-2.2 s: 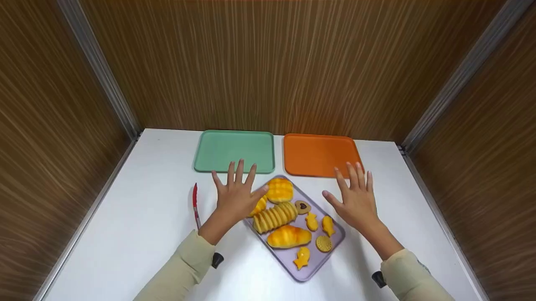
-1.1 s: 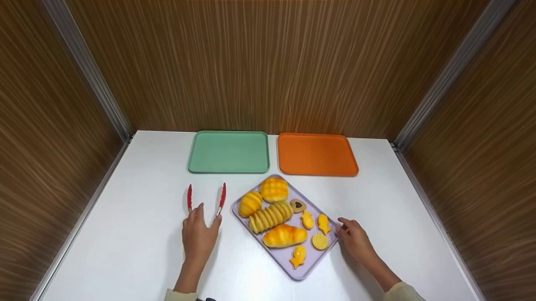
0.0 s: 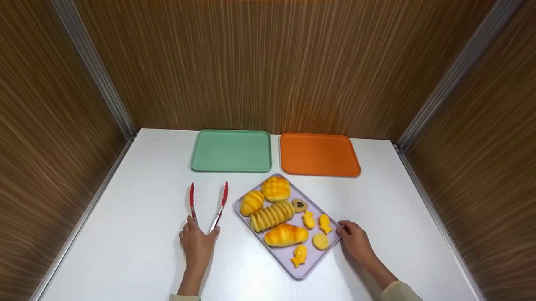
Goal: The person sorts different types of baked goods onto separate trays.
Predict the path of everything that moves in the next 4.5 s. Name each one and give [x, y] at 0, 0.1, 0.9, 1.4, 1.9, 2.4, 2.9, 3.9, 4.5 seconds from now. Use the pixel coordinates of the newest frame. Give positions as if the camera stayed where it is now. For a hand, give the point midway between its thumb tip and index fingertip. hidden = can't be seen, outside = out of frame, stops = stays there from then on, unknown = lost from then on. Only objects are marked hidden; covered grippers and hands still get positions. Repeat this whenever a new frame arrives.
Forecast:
red-tipped metal tongs: [206, 213] [206, 213] [208, 214] [208, 214] [212, 211] [221, 213] [225, 216] [228, 215] [230, 214]
left hand: [209, 220] [209, 219] [206, 220] [207, 219] [210, 218] [218, 221] [222, 224] stops

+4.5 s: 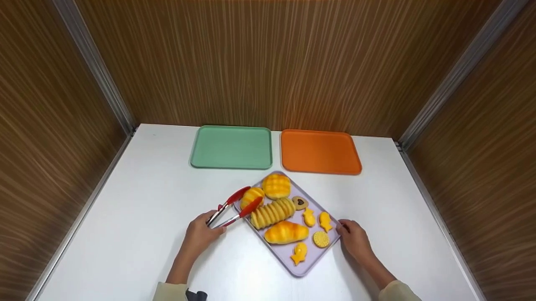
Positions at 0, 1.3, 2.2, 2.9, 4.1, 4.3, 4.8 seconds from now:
red-tipped metal tongs: [230, 212] [232, 206] [258, 182] [274, 164] [284, 158] [281, 158] [275, 163]
small striped croissant roll: [252, 198] [254, 192] [281, 172] [294, 156] [298, 156] stops
left hand: [226, 219] [227, 211] [255, 189] [271, 171] [283, 163] [281, 162] [275, 167]

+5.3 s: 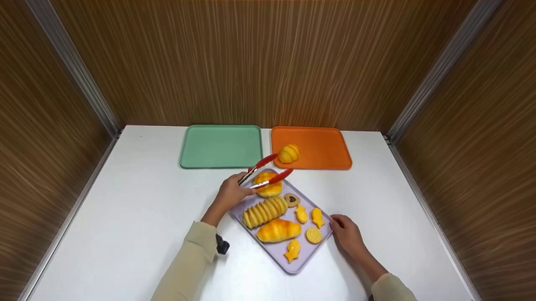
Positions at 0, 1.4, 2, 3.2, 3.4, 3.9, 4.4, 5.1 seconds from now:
red-tipped metal tongs: [260, 176] [244, 191] [244, 191] [246, 190] [246, 191] [246, 188] [253, 183] [277, 175]
round checkered bun: [268, 185] [268, 185] [268, 185] [268, 183] [268, 183] [267, 180] [276, 175] [300, 167]
left hand: [257, 180] [237, 194] [237, 193] [238, 192] [238, 192] [238, 191] [247, 186] [271, 177]

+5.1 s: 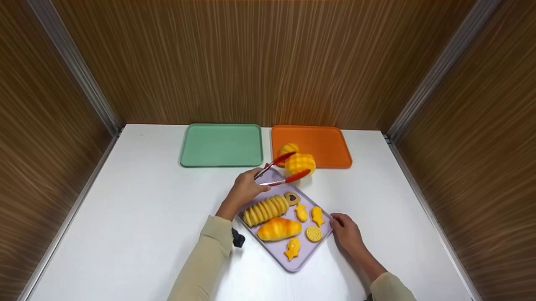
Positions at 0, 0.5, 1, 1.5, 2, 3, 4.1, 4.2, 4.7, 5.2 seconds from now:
red-tipped metal tongs: [277, 173] [289, 168] [294, 166] [299, 162] [305, 160] [301, 158] [272, 188] [268, 192] [249, 205] [235, 214]
round checkered bun: [300, 166] [311, 162] [315, 159] [318, 155] stops
left hand: [271, 176] [284, 171] [288, 169] [295, 164] [301, 163] [295, 160] [265, 191] [262, 195] [242, 209] [228, 219]

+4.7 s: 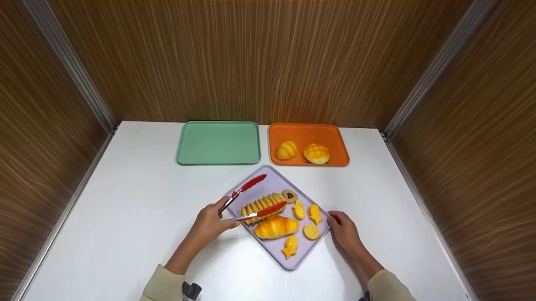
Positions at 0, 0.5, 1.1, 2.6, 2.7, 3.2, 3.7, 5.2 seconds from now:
red-tipped metal tongs: [247, 203] [233, 212] [224, 220] [230, 221] [230, 220] [234, 212] [242, 199] [259, 169]
long ridged bread loaf: [263, 208] [263, 208] [263, 208] [264, 209] [264, 208] [268, 199] [274, 186] [281, 157]
left hand: [239, 207] [225, 217] [216, 224] [224, 224] [224, 223] [227, 216] [236, 203] [255, 173]

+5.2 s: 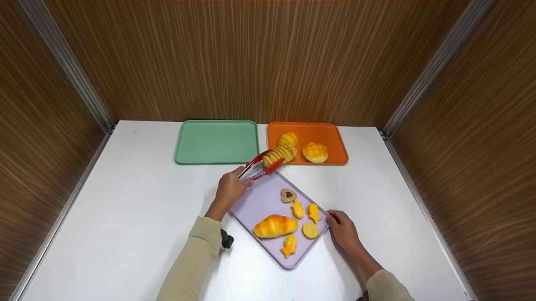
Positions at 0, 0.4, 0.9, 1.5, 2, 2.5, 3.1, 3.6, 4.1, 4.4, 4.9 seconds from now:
red-tipped metal tongs: [258, 168] [263, 167] [267, 161] [270, 158] [271, 157] [269, 163] [260, 182] [256, 204] [245, 224] [245, 233] [245, 235]
small striped croissant roll: [288, 140] [290, 139] [290, 134] [292, 130] stops
long ridged bread loaf: [280, 156] [285, 155] [287, 151] stops
left hand: [254, 173] [259, 170] [263, 166] [266, 164] [267, 163] [265, 167] [255, 184] [249, 208] [239, 226] [238, 235] [238, 237]

